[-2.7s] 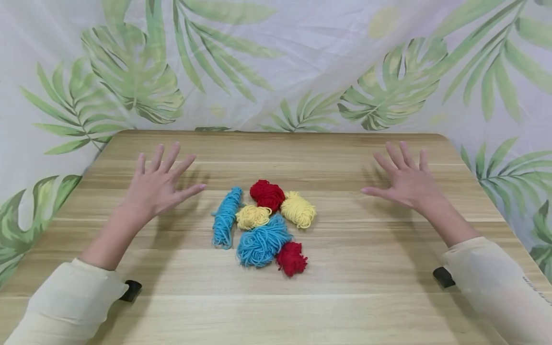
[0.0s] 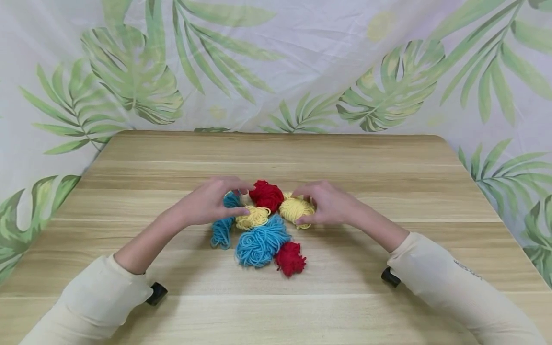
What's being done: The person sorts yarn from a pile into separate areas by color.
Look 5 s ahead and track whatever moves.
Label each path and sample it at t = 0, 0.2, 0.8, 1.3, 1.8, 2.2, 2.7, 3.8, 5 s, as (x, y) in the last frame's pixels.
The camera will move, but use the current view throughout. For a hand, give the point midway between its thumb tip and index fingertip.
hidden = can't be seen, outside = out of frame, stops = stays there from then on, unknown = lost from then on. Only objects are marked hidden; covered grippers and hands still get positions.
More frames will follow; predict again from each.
larger yellow yarn bundle: (297, 210) (297, 210) (306, 203) (320, 198) (339, 190) (356, 185) (373, 182) (393, 186) (391, 187)
smaller yellow yarn bundle: (253, 218) (253, 218) (254, 217) (254, 216) (256, 216) (256, 216) (256, 216) (261, 210) (299, 194)
left hand: (242, 201) (244, 202) (247, 214) (250, 218) (250, 218) (251, 218) (251, 218) (255, 210) (289, 192)
right hand: (284, 210) (286, 211) (297, 203) (310, 197) (329, 191) (345, 186) (362, 183) (381, 186) (380, 189)

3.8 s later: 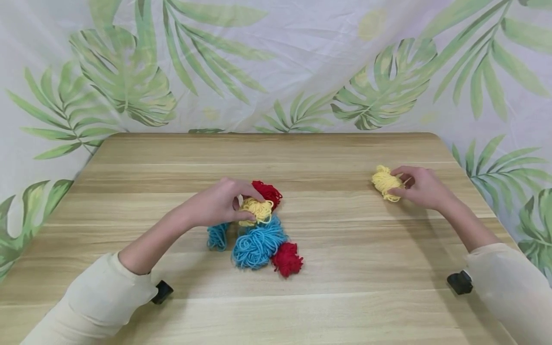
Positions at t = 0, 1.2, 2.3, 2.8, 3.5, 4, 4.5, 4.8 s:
smaller yellow yarn bundle: (256, 211) (294, 194) (315, 193) (329, 191) (344, 186) (348, 188) (358, 189) (362, 191)
left hand: (250, 211) (284, 192) (305, 189) (318, 186) (331, 180) (337, 180) (347, 181) (350, 183)

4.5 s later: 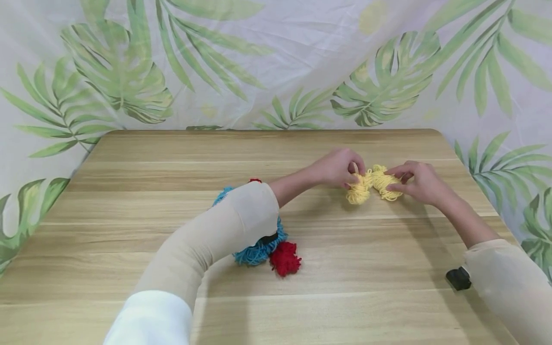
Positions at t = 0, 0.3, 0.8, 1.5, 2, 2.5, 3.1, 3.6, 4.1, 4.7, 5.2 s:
larger red yarn bundle: (255, 181) (255, 181) (255, 181) (255, 181) (255, 181) (255, 181) (255, 181) (255, 181) (255, 181) (258, 196) (258, 195)
left hand: (347, 180) (350, 181) (353, 179) (351, 178) (349, 177) (339, 170) (324, 174) (297, 181) (270, 187) (251, 195) (247, 192)
right hand: (375, 181) (374, 182) (375, 181) (375, 181) (374, 181) (374, 179) (373, 177) (358, 181) (344, 185) (329, 193) (318, 199)

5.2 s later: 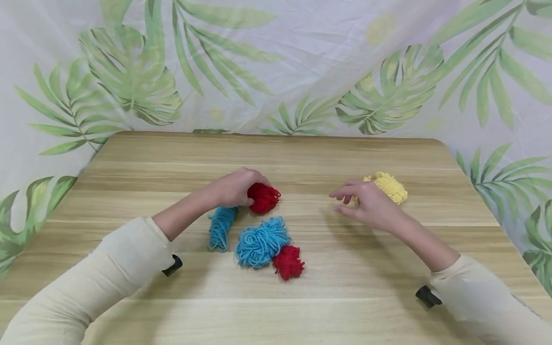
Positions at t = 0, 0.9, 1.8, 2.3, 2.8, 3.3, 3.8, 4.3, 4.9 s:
larger red yarn bundle: (263, 197) (265, 195) (268, 185) (266, 173) (265, 161) (263, 160) (260, 157) (258, 152) (259, 149)
left hand: (252, 195) (252, 196) (255, 184) (255, 174) (253, 160) (251, 157) (249, 150) (249, 146) (248, 144)
right hand: (323, 203) (313, 204) (308, 208) (305, 211) (304, 213) (302, 216) (298, 221) (295, 224) (290, 231)

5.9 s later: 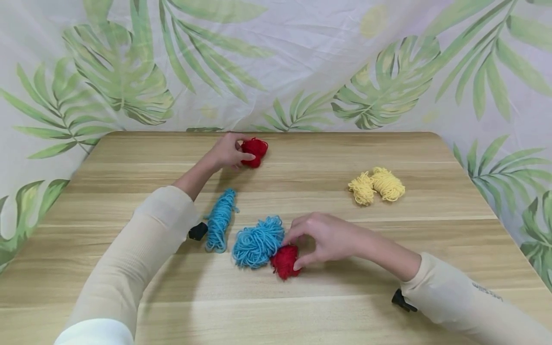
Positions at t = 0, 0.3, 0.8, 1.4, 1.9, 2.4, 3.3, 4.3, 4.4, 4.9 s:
smaller red yarn ball: (285, 262) (286, 264) (285, 263) (285, 264) (288, 261) (287, 258) (300, 246) (302, 217) (301, 214) (298, 202)
left hand: (243, 149) (242, 151) (243, 152) (244, 149) (243, 149) (242, 149) (235, 150) (234, 167) (233, 169) (229, 179)
right hand: (278, 257) (279, 260) (282, 259) (278, 264) (278, 262) (277, 258) (291, 245) (293, 217) (293, 215) (289, 204)

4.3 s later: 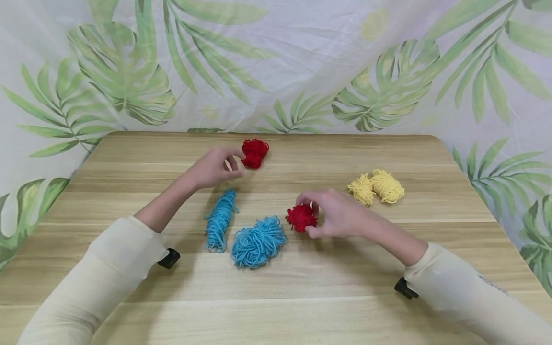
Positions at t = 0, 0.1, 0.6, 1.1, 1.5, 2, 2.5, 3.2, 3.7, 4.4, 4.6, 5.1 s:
smaller red yarn ball: (302, 218) (301, 215) (299, 203) (296, 194) (296, 188) (291, 179) (286, 170) (282, 164) (276, 160) stops
left hand: (235, 167) (233, 170) (230, 179) (227, 187) (223, 193) (221, 201) (221, 210) stops
right hand: (293, 218) (293, 215) (289, 204) (286, 195) (285, 189) (280, 180) (274, 171) (270, 164) (264, 161) (264, 160) (264, 161) (265, 165)

